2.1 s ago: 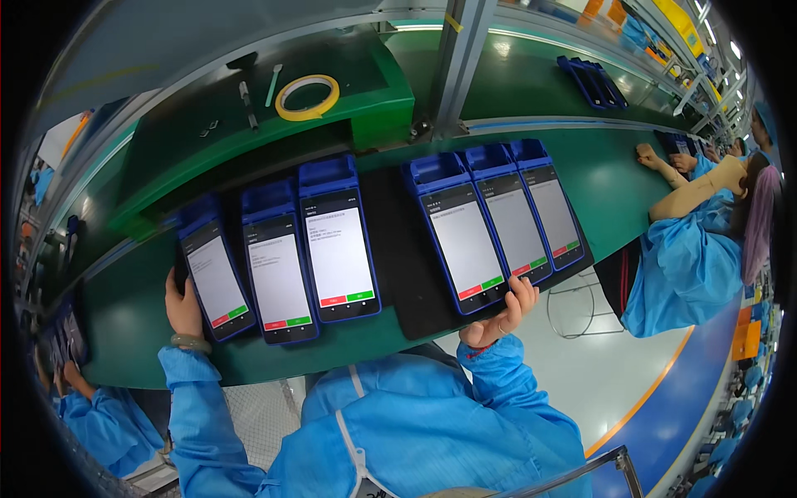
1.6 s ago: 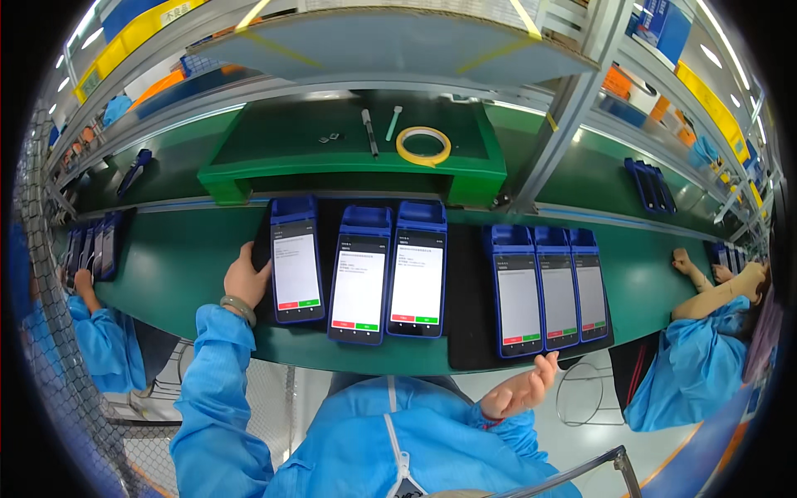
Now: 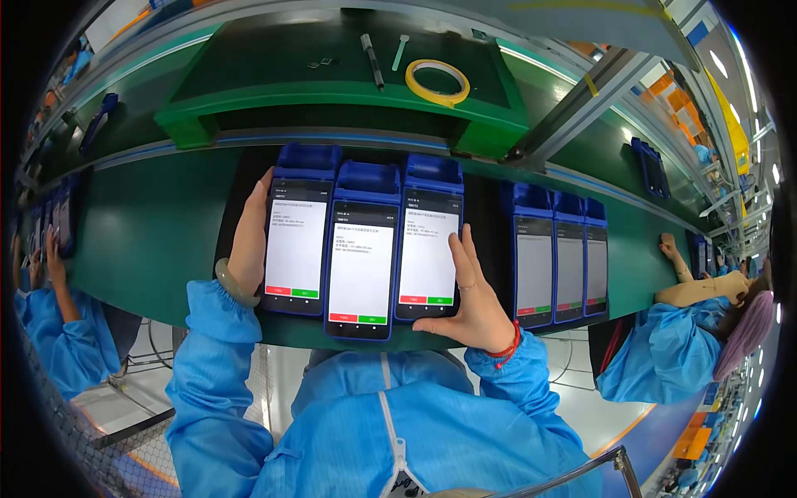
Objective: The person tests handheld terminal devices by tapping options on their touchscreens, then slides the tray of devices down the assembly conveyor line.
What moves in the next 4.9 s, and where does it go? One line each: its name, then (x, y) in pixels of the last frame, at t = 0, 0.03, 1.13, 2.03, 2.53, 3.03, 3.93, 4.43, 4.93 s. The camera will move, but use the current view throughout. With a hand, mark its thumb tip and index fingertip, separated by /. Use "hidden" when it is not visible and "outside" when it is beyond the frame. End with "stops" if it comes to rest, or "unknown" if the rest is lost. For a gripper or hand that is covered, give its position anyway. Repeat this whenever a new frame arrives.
black tray mat: (542, 258) (542, 258) (538, 256) (662, 253) stops
blue handheld terminal: (533, 258) (533, 258) (532, 258) (669, 247) stops
blue handheld terminal: (568, 261) (568, 261) (583, 262) (624, 249) (624, 249) (624, 249) (624, 249) hidden hidden
blue handheld terminal: (595, 263) (595, 263) (625, 268) (638, 246) (638, 246) (638, 246) (638, 246) hidden hidden
blue handheld terminal: (299, 232) (300, 230) (273, 225) (293, 232) (305, 234) stops
blue handheld terminal: (364, 251) (364, 250) (353, 247) (356, 249) (370, 238) (372, 231) stops
blue handheld terminal: (430, 239) (430, 237) (416, 228) (421, 229) (434, 235) stops
left hand: (259, 181)/(283, 166) (259, 183)/(283, 168) (221, 191)/(215, 176) (231, 196)/(225, 186) (239, 197)/(232, 186) (238, 197)/(231, 185) (241, 198)/(233, 186) (234, 198)/(230, 185) (232, 196)/(231, 185)
right hand: (417, 332)/(456, 233) (419, 326)/(454, 229) (451, 280)/(451, 239) (516, 285)/(514, 264) (357, 353)/(349, 337) (452, 312)/(449, 296) (485, 285)/(480, 277) (498, 281)/(502, 275) (493, 282)/(492, 279)

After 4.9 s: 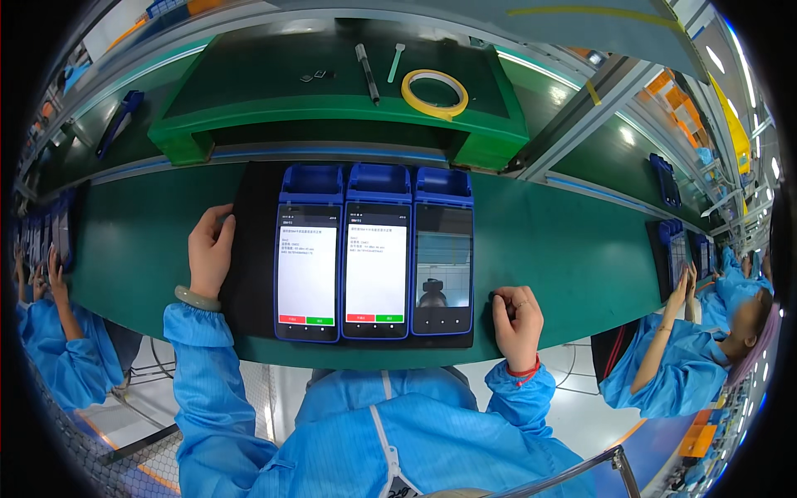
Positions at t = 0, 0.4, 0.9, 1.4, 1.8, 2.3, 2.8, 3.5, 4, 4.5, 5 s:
black tray mat: (351, 254) (351, 254) (351, 254) (351, 254) (351, 254) (351, 254) (351, 254) (360, 251) (382, 254) stops
blue handheld terminal: (310, 254) (310, 254) (310, 254) (310, 254) (310, 254) (310, 254) (310, 254) (308, 254) (328, 253) (320, 260) (326, 257)
blue handheld terminal: (377, 251) (377, 251) (377, 251) (377, 251) (377, 251) (377, 251) (377, 251) (374, 257) (397, 251) stops
blue handheld terminal: (443, 253) (443, 253) (443, 253) (443, 253) (443, 253) (443, 253) (443, 253) (438, 257) (460, 251) stops
right hand: (501, 298)/(500, 295) (491, 320)/(494, 306) (445, 336)/(448, 312) (432, 344)/(434, 323) (426, 345)/(426, 319) (398, 351)/(392, 332) (474, 322)/(483, 295) (503, 262)/(500, 231) (491, 220)/(484, 201) (496, 211)/(475, 194) (486, 225)/(478, 202)

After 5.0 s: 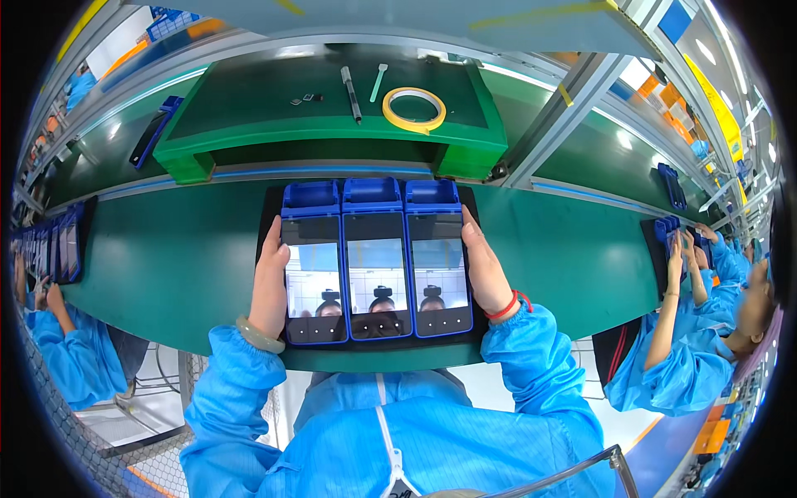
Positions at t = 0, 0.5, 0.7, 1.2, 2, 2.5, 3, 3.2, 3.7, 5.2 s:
left hand: (281, 250)/(282, 221) (290, 330)/(262, 254) (289, 332)/(263, 255) (299, 336)/(268, 255) (295, 330)/(266, 255) (314, 324)/(269, 255) (301, 322)/(270, 252) (288, 316)/(258, 253) (285, 301)/(255, 251) (293, 322)/(262, 255)
right hand: (466, 230)/(461, 209) (440, 354)/(439, 329) (429, 353)/(426, 328) (398, 358)/(394, 330) (477, 327)/(482, 306) (410, 346)/(409, 324) (460, 335)/(466, 317) (458, 325)/(469, 303) (465, 315)/(478, 292) (485, 320)/(489, 303)

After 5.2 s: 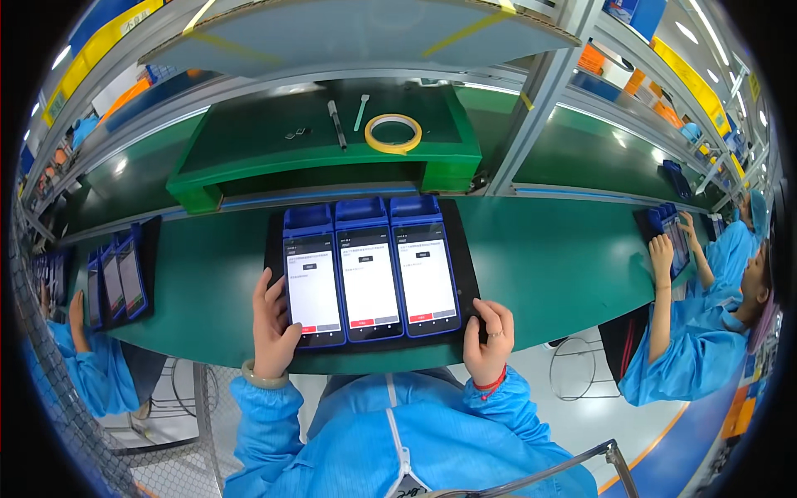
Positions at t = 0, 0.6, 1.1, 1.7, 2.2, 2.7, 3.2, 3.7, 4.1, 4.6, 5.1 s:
left hand: (297, 329)/(269, 270) (290, 341)/(269, 270) (291, 342)/(268, 272) (286, 344)/(264, 276) (292, 342)/(269, 274) (297, 339)/(271, 274) (294, 340)/(267, 272) (295, 347)/(272, 272) (295, 350)/(273, 274) (302, 340)/(278, 271) (262, 321)/(270, 236)
right hand: (476, 320)/(477, 303) (473, 324)/(474, 309) (456, 344)/(453, 326) (439, 350)/(440, 327) (381, 356)/(375, 331) (494, 314)/(501, 287) (488, 315)/(496, 292) (456, 349)/(449, 332) (412, 365)/(411, 342) (474, 330)/(478, 305) (551, 324)/(561, 306)

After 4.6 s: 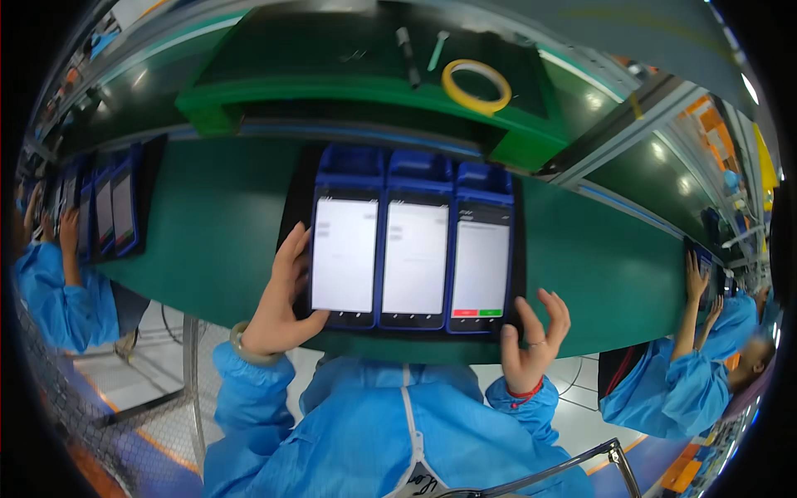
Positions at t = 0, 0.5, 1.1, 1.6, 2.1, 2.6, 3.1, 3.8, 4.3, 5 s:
black tray mat: (405, 243) (406, 245) (407, 262) (439, 245) (466, 249) (465, 244) (514, 256) (516, 275) stops
blue handheld terminal: (346, 239) (347, 238) (356, 252) (416, 242) (452, 248) (456, 233) (499, 246) (352, 272) (352, 272) hidden
blue handheld terminal: (416, 243) (418, 243) (420, 256) (461, 245) (494, 255) (487, 245) (523, 262) (342, 288) (342, 288) hidden
blue handheld terminal: (481, 250) (486, 252) (481, 261) (508, 252) (528, 264) (512, 261) (536, 278) (344, 308) (344, 308) hidden
black tray mat: (120, 202) (120, 202) (120, 202) (120, 202) (120, 202) (120, 202) (120, 202) (120, 202) (120, 202) (70, 199)
blue handheld terminal: (87, 210) (87, 210) (87, 210) (87, 210) (87, 210) (87, 210) (87, 210) (87, 210) (87, 210) (53, 203)
blue handheld terminal: (105, 205) (105, 205) (105, 205) (105, 205) (105, 205) (105, 205) (105, 205) (105, 205) (105, 205) (67, 199)
left hand: (316, 313)/(298, 226) (269, 276)/(292, 177) (277, 288)/(306, 220) (347, 275)/(372, 213) (390, 240)/(411, 220) (358, 232)/(379, 213) (321, 226)/(336, 220) (259, 362)/(267, 365) (263, 320)/(274, 322) (182, 291)/(191, 291)
right hand: (505, 330)/(518, 306) (576, 338)/(589, 323) (489, 344)/(506, 332) (315, 286)/(322, 279) (351, 262)/(358, 250) (380, 226)/(400, 211) (452, 213)/(477, 216) (180, 216)/(180, 195) (110, 208)/(119, 199) (108, 204)/(117, 205)

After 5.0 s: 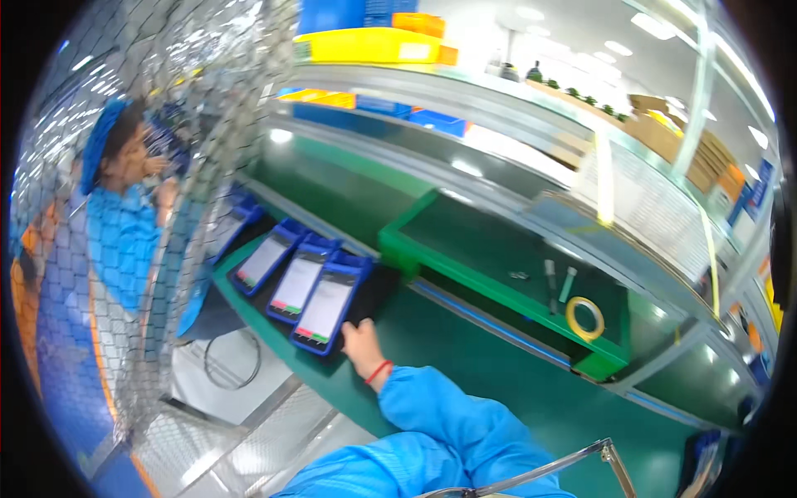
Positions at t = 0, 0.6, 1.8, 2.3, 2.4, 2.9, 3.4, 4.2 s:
black tray mat: (311, 286) (456, 396) (489, 419) (489, 419) (489, 419) (489, 419) (494, 421) (505, 423)
blue handheld terminal: (267, 256) (400, 371) (449, 400) (446, 397) (446, 397) (446, 397) (443, 394) (457, 389)
blue handheld terminal: (301, 279) (463, 394) (499, 415) (499, 415) (499, 415) (499, 415) (497, 415) (509, 417)
blue handheld terminal: (330, 303) (507, 416) (537, 436) (533, 437) (533, 437) (533, 437) (540, 436) (568, 433)
left hand: (479, 490)/(497, 491) outside (429, 445)/(428, 380) (414, 439)/(421, 379) (414, 438)/(419, 378) (413, 436)/(422, 375) (447, 364)/(446, 332) (516, 446)/(558, 431)
right hand: (340, 323)/(346, 328) (526, 437)/(521, 428) (491, 497)/(509, 475) outside/(528, 486) outside/(530, 484) (545, 472)/(568, 448) (573, 410)/(557, 401) (576, 410)/(574, 402)

